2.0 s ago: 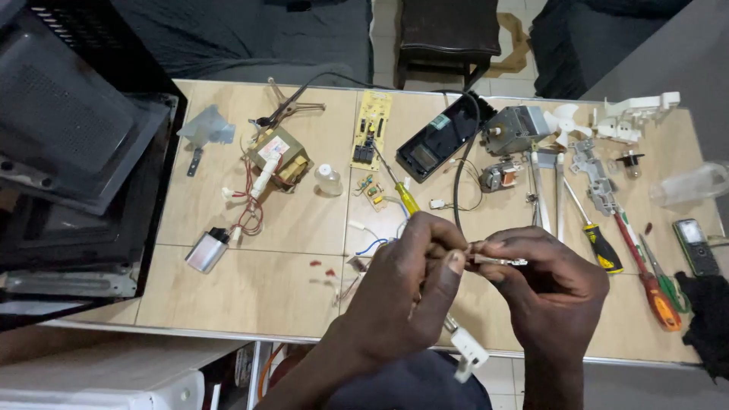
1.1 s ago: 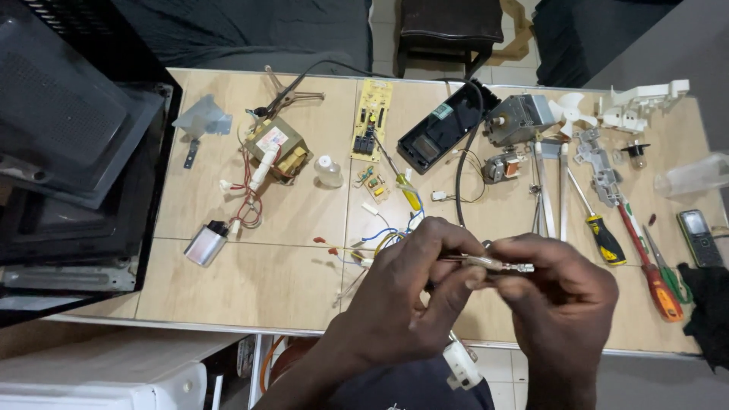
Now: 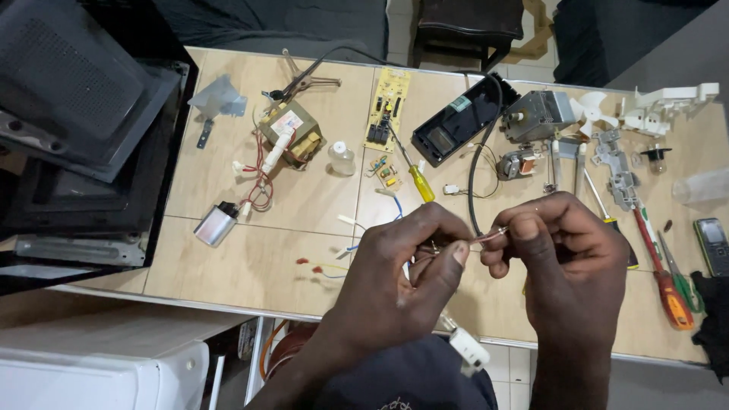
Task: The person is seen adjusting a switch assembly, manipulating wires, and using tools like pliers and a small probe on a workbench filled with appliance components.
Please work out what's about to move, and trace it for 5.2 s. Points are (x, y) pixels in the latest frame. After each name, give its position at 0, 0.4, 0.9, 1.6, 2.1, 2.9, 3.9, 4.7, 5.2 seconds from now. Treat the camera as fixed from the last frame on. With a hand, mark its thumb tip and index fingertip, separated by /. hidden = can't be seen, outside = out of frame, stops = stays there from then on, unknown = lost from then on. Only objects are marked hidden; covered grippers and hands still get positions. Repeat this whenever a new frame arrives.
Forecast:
wire harness with white switch and connectors: (417, 262) (407, 262) (410, 265) (381, 260) (370, 258) (370, 290) (372, 293) (362, 259) (359, 260)
black needle-nose pliers: hidden hidden hidden (429, 241) (451, 249) (445, 294) (459, 289) (454, 294) (454, 283)
left hand: (464, 249)/(466, 251) (465, 244)/(463, 257) (460, 245)/(454, 255) (419, 233)/(418, 234) (409, 226)/(409, 237) (403, 235)/(419, 235) (415, 235)/(426, 244) (414, 234)/(420, 228) (412, 233)/(413, 228)
right hand: (518, 212)/(503, 227) (480, 253)/(489, 227) (470, 235)/(484, 226) (441, 261)/(445, 252) (461, 267)/(447, 273) (448, 311)/(420, 339) (468, 301)/(436, 306) (478, 313)/(422, 295) (471, 298)/(426, 309)

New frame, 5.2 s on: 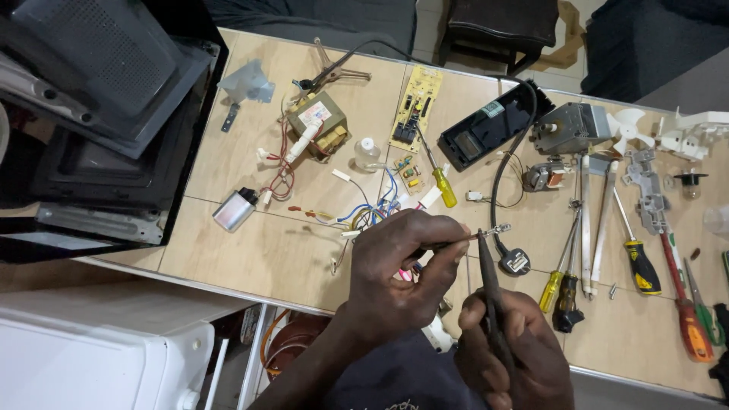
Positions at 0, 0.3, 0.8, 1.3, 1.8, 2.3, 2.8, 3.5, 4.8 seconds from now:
wire harness with white switch and connectors: (403, 264) (402, 265) (406, 268) (396, 256) (405, 256) (407, 253) (407, 251) (376, 247) (423, 255)
black needle-nose pliers: (492, 296) (491, 295) (482, 298) (488, 298) (483, 278) (482, 274) (481, 270) (497, 280) (503, 285)
pink toothbrush: (406, 274) (406, 274) (406, 274) (406, 274) (406, 274) (406, 274) (406, 274) (406, 274) (489, 204)
left hand: (461, 242)/(463, 237) (459, 241)/(461, 236) (459, 246)/(461, 236) (454, 230)/(456, 220) (454, 232)/(455, 225) (454, 229)/(453, 225) (454, 227)/(455, 219) (384, 203)/(387, 199) (438, 211)/(441, 203)
right hand: (511, 313)/(459, 319) (511, 310)/(461, 320) (499, 311)/(451, 316) (490, 311)/(464, 285) (483, 306)/(473, 265) (478, 307)/(481, 258) (481, 295)/(482, 248) (502, 285)/(505, 285) (500, 239)/(495, 229)

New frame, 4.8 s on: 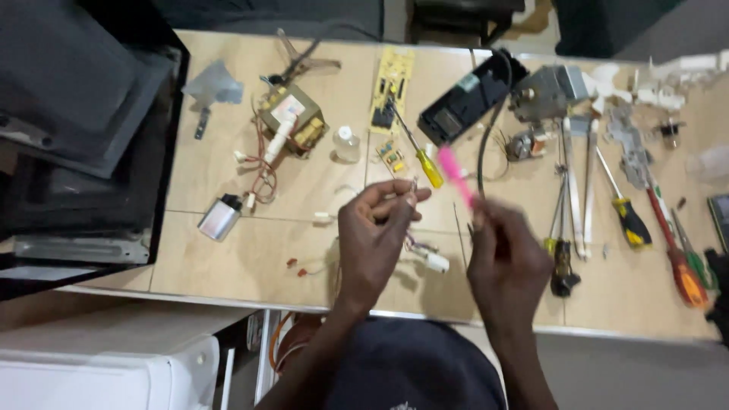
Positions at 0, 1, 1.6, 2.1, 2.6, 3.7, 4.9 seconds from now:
wire harness with white switch and connectors: (404, 241) (418, 238) (418, 238) (414, 244) (419, 240) (431, 244) (441, 238)
pink toothbrush: (459, 182) (487, 210) (516, 172) (460, 196) (475, 198) (485, 199) (486, 187)
left hand: (413, 196)/(416, 186) (433, 208)/(439, 190) (427, 205)/(432, 190) (424, 210)/(428, 191) (426, 211)/(433, 185) (418, 190)/(435, 176) (431, 193)/(440, 175)
right hand: (479, 215)/(474, 206) (503, 211)/(499, 209) (536, 179)/(532, 180) (483, 187)/(480, 188) (498, 189)/(492, 186) (499, 186)/(496, 186) (503, 182)/(498, 188)

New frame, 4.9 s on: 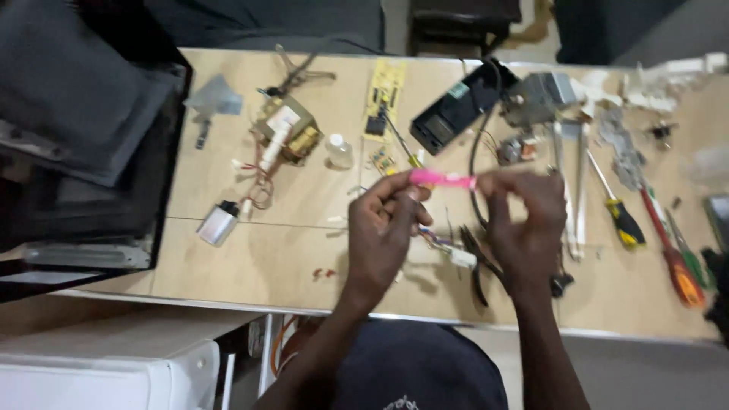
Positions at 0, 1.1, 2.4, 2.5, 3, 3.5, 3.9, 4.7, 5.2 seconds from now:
wire harness with white switch and connectors: (423, 233) (419, 226) (401, 210) (407, 215) (407, 211) (411, 201) stops
pink toothbrush: (458, 181) (470, 161) (433, 170) (449, 154) (443, 163) (466, 156) (463, 135) (502, 128) (466, 153)
left hand: (413, 190)/(422, 173) (407, 184)/(420, 170) (394, 172)/(408, 153) (399, 171)/(410, 154) (396, 168)/(408, 150) (424, 181)/(414, 145) (424, 179)/(433, 163) (423, 179)/(431, 153) (419, 182)/(424, 154)
right hand: (485, 180)/(480, 186) (498, 159)/(497, 170) (451, 156)/(454, 165) (468, 144)/(469, 151) (464, 151)/(466, 156) (430, 163)/(427, 165) (437, 157)/(439, 150) (553, 131)/(541, 150) (500, 143)/(482, 156)

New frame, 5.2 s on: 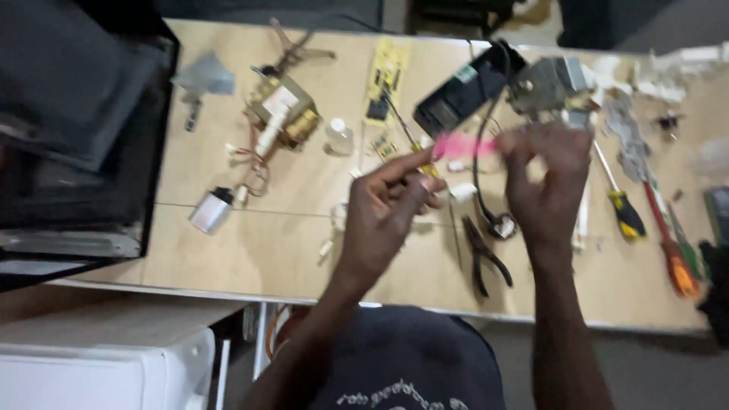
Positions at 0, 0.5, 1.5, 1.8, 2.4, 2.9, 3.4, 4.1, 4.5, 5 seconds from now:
wire harness with white switch and connectors: (421, 199) (406, 217) (407, 225) (403, 226) (412, 226) (356, 226) (354, 227) (405, 221) (416, 222) (405, 228)
pink toothbrush: (478, 147) (552, 142) (524, 240) (546, 226) (565, 218) (592, 217) (598, 205) (631, 203) (619, 193) (604, 218)
left hand: (431, 180)/(435, 148) (405, 166)/(404, 166) (439, 212)/(447, 193) (439, 214)/(442, 211) (448, 208)/(449, 202) (451, 220)/(458, 216) (450, 218)/(450, 224) (450, 199)/(452, 206) (471, 208)/(469, 197) (471, 212)/(470, 198)
right hand: (516, 137)/(496, 150) (536, 158)/(512, 164) (441, 197)/(448, 190) (449, 186)/(455, 183) (459, 184)/(455, 185) (467, 186)/(466, 187) (476, 177)/(472, 183) (531, 157)/(500, 167) (492, 180)/(487, 190) (486, 187)/(482, 200)

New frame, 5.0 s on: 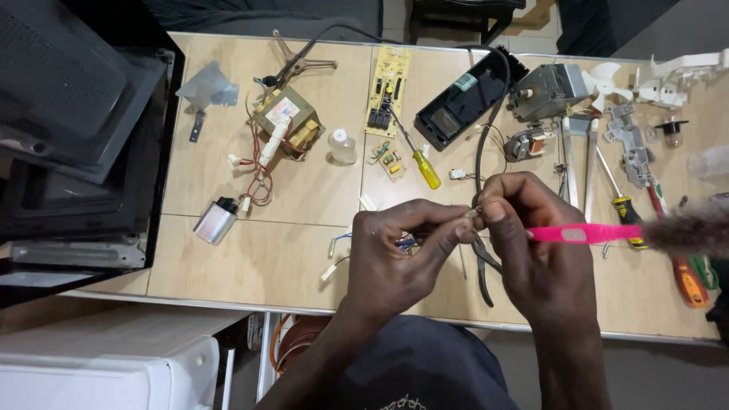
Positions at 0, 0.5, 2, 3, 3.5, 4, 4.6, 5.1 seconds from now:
wire harness with white switch and connectors: (407, 241) (397, 239) (393, 236) (401, 241) (399, 245) (414, 238) (424, 235) (398, 231)
pink toothbrush: (604, 233) (618, 232) (624, 228) (618, 275) (610, 290) (531, 168) (452, 209) hidden
left hand: (472, 227)/(470, 212) (452, 215)/(456, 200) (451, 214)/(454, 209) (454, 214)/(460, 200) (458, 220)/(460, 210) (432, 213)/(439, 170) (442, 212)/(426, 190) (430, 200)/(430, 208)
right hand: (486, 201)/(482, 214) (481, 200)/(474, 191) (476, 213)/(477, 193) (483, 206)/(490, 197) (471, 210)/(478, 210) (508, 188)/(511, 179) (492, 209)/(477, 188) (450, 185)/(433, 184)

